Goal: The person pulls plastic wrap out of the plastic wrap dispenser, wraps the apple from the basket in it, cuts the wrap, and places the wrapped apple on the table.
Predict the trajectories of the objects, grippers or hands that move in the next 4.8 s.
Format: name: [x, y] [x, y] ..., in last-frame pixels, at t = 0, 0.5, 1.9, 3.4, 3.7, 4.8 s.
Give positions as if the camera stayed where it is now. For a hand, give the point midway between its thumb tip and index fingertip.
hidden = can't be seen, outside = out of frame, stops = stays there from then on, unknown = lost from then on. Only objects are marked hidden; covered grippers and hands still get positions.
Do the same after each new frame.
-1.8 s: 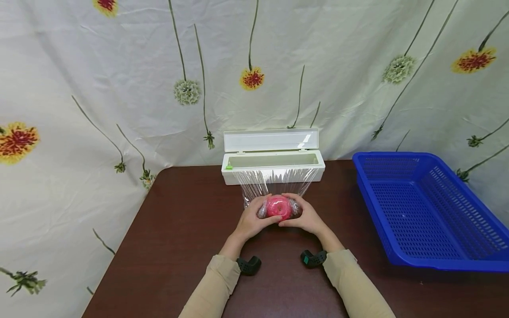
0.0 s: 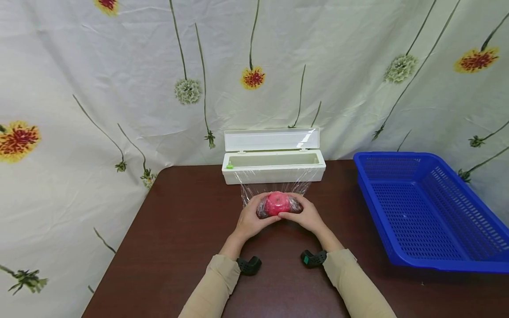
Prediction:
clear plastic wrap sheet: [275, 187] [274, 187] [268, 191] [250, 196] stops
left hand: [265, 205] [263, 201] [246, 194] [222, 165] stops
right hand: [272, 203] [273, 199] [276, 187] [239, 162] [234, 164] [225, 165]

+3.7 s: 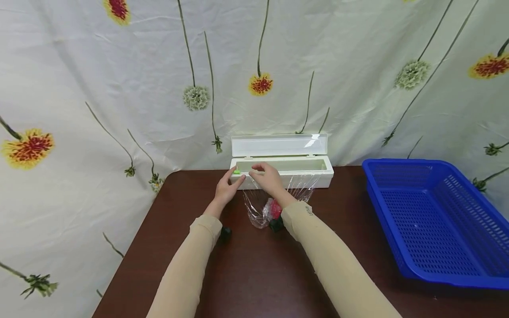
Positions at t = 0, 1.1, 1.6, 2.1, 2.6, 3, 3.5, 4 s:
right hand: [241, 169] [232, 170] [229, 171] [227, 172] [228, 172] [229, 172] [232, 172] [233, 172]

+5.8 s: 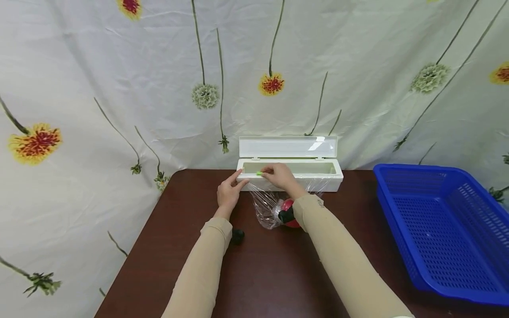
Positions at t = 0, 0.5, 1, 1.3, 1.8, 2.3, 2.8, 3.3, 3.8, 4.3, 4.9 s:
green slide cutter: [259, 173] [262, 174] [266, 174] [267, 174] [270, 173] [272, 174] [277, 174] [284, 173] [286, 174] stops
right hand: [251, 173] [254, 174] [257, 174] [259, 174] [261, 174] [263, 174] [269, 174] [275, 174] [278, 174] stops

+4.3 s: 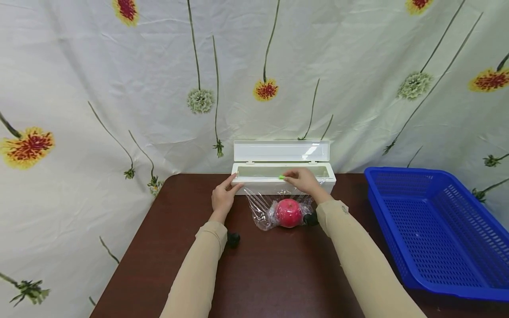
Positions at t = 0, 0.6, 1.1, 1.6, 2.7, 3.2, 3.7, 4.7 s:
green slide cutter: [282, 178] [283, 177] [285, 177] [287, 177] [293, 178] [297, 177] [301, 177] [308, 177]
right hand: [274, 177] [275, 177] [277, 177] [279, 177] [286, 177] [289, 177] [293, 177] [301, 177]

